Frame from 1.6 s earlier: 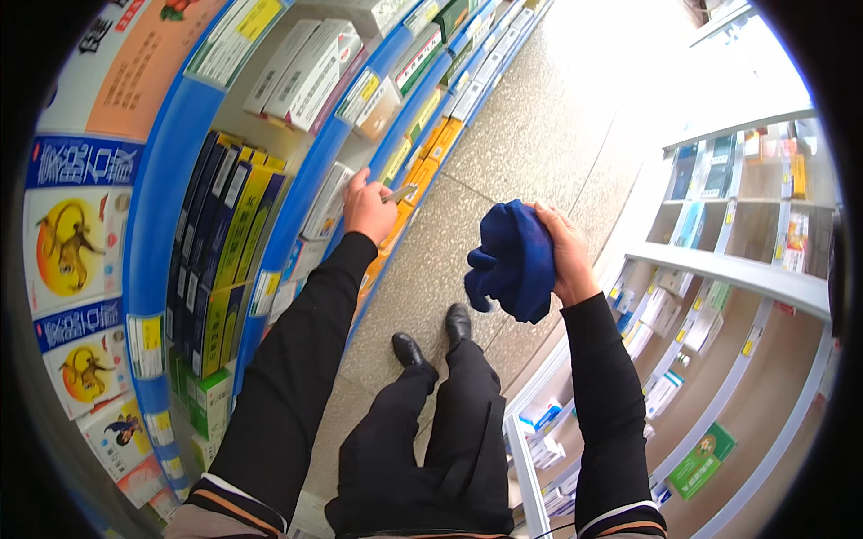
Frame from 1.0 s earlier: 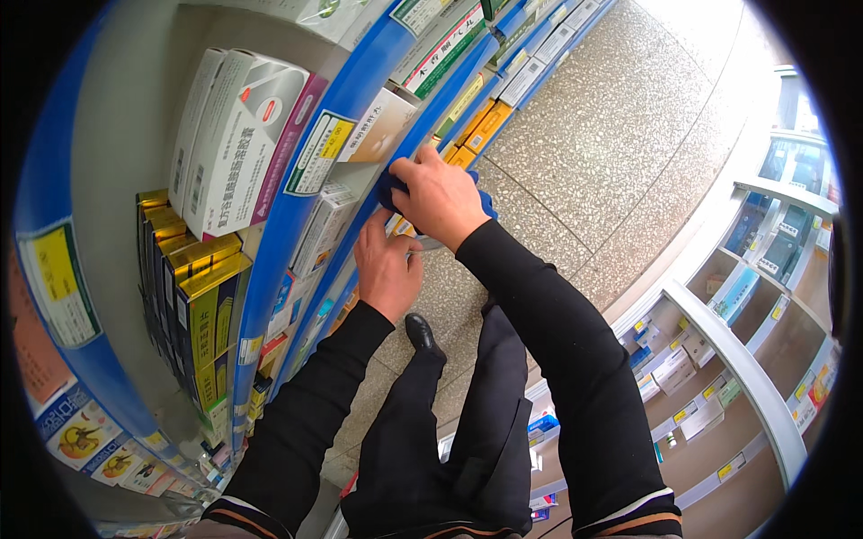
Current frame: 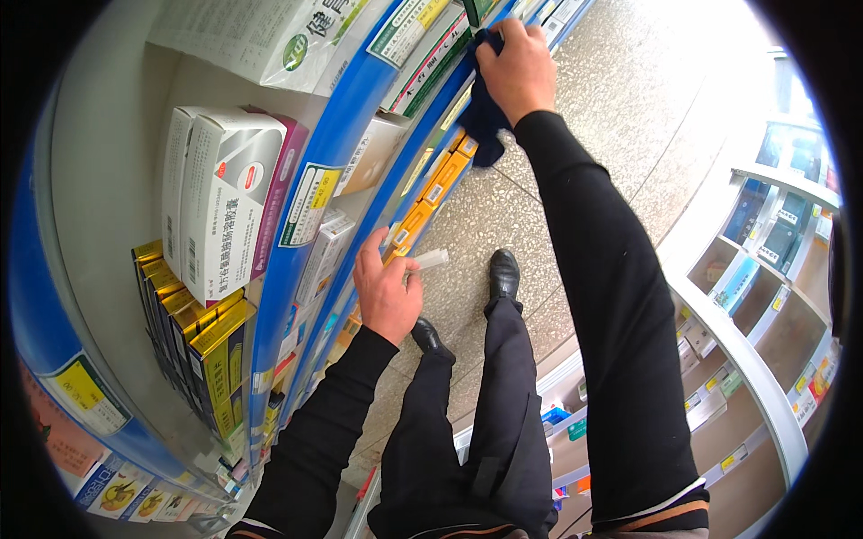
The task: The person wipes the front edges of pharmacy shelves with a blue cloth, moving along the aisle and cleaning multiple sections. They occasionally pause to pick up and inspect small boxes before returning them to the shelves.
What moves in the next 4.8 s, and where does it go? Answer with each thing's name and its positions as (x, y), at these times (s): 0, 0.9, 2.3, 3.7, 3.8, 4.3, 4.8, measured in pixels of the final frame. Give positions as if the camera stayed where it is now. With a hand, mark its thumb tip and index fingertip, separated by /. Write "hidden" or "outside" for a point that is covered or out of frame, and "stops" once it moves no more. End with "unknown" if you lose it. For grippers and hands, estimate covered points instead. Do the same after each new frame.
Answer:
blue cloth: (484, 105) (474, 116) (343, 276) (292, 399) (292, 403) (302, 416) (305, 413)
stack of paper price labels: (427, 260) (428, 260) (365, 430) (334, 477) stops
left hand: (413, 274)/(411, 269) (415, 275)/(411, 271) (355, 435)/(354, 433) (329, 479)/(328, 477) stops
right hand: (477, 48)/(490, 37) (437, 137)/(443, 135) (343, 285)/(340, 276) (293, 404)/(289, 402) (291, 408)/(287, 407) (289, 420)/(285, 416) (292, 421)/(285, 416)

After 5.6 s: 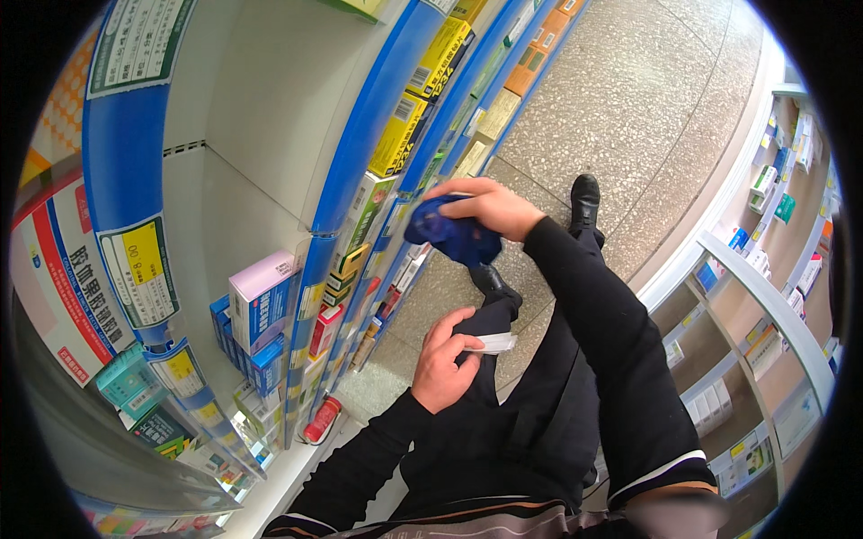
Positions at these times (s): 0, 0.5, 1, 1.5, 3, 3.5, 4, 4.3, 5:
blue cloth: (453, 232) (523, 244) (568, 247) (552, 140) (512, 102) (556, 34) (574, 7) outside outside
stack of paper price labels: (491, 344) (522, 310) (559, 315) (474, 243) (471, 224) (506, 151) (541, 103) (569, 54) (603, 12)
left hand: (475, 354)/(476, 347) (514, 321)/(516, 309) (546, 322)/(545, 310) (459, 254)/(457, 247) (454, 239)/(457, 227) (489, 166)/(491, 153) (524, 115)/(526, 99) (553, 63)/(553, 53) (591, 17)/(593, 4)
right hand: (447, 208)/(429, 198) (549, 210)/(521, 189) (591, 239)/(574, 213) (502, 157)/(473, 113) (513, 109)/(487, 88) (542, 41)/(523, 18) (561, 12)/outside outside outside

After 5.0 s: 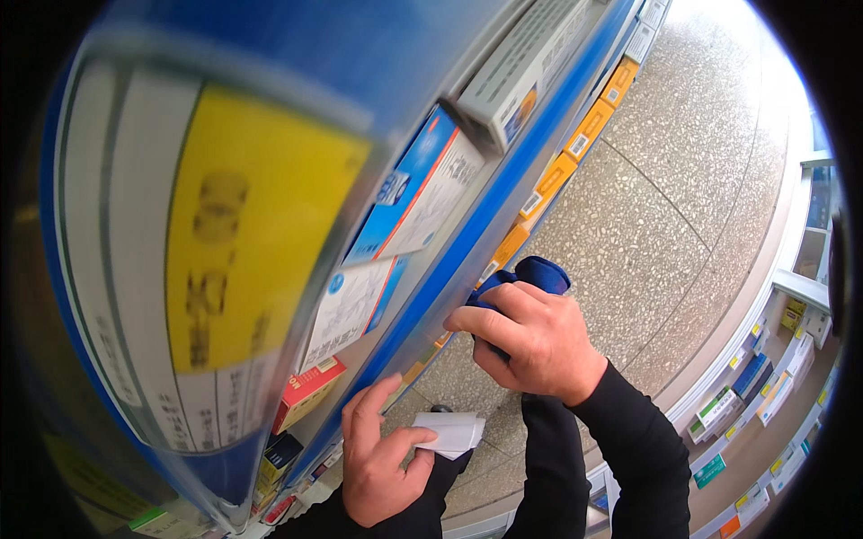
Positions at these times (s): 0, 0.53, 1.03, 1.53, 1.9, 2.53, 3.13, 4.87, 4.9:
blue cloth: (519, 283) (592, 178) (618, 139) (637, 99) (655, 83) (703, 191) (391, 520) stops
stack of paper price labels: (448, 433) (499, 369) (543, 330) (566, 288) (589, 257) (645, 394) outside (418, 499) (416, 499)
left hand: (422, 448)/(427, 438) (470, 395)/(476, 380) (510, 359)/(520, 340) (538, 318)/(545, 299) (555, 278)/(575, 251) (618, 429)/(624, 409) outside (414, 508)/(414, 499) (412, 508)/(411, 498)
right hand: (482, 334)/(458, 319) (588, 170)/(576, 141) (624, 119)/(614, 88) (643, 80)/(634, 53) (652, 63)/(645, 33) (718, 156)/(701, 125) (375, 508)/(378, 497) (296, 417)/(268, 401) (295, 418)/(266, 401)

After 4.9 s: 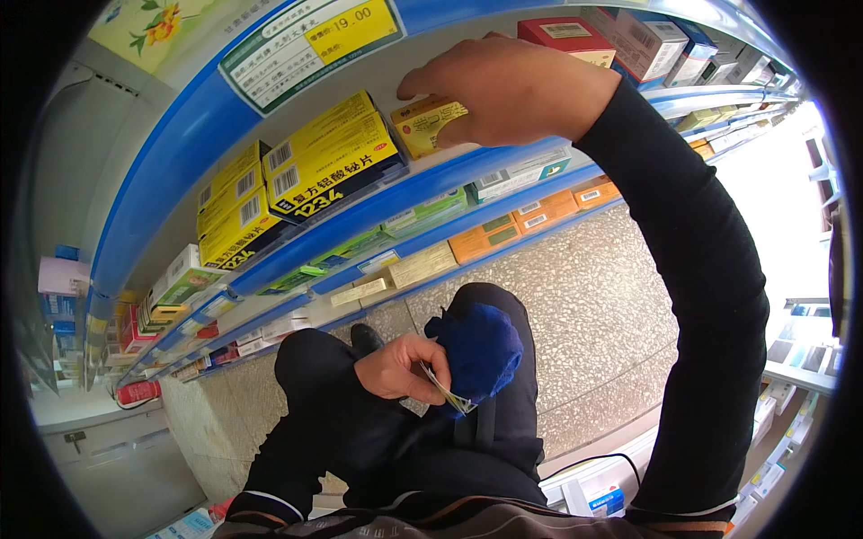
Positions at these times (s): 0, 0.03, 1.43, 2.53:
stack of paper price labels: (448, 389) (446, 388) (419, 298) (543, 251)
single white and yellow price label: hidden hidden (416, 291) (688, 161)
small yellow medicine box: (434, 124) (435, 124) (456, 118) (456, 118)
left hand: (431, 407)/(441, 388) (429, 404)/(438, 385) (392, 315)/(410, 294) (521, 242)/(536, 243)
right hand: (446, 129)/(418, 96) (447, 127)/(419, 93) (437, 279)/(432, 255) (701, 169)/(694, 146)

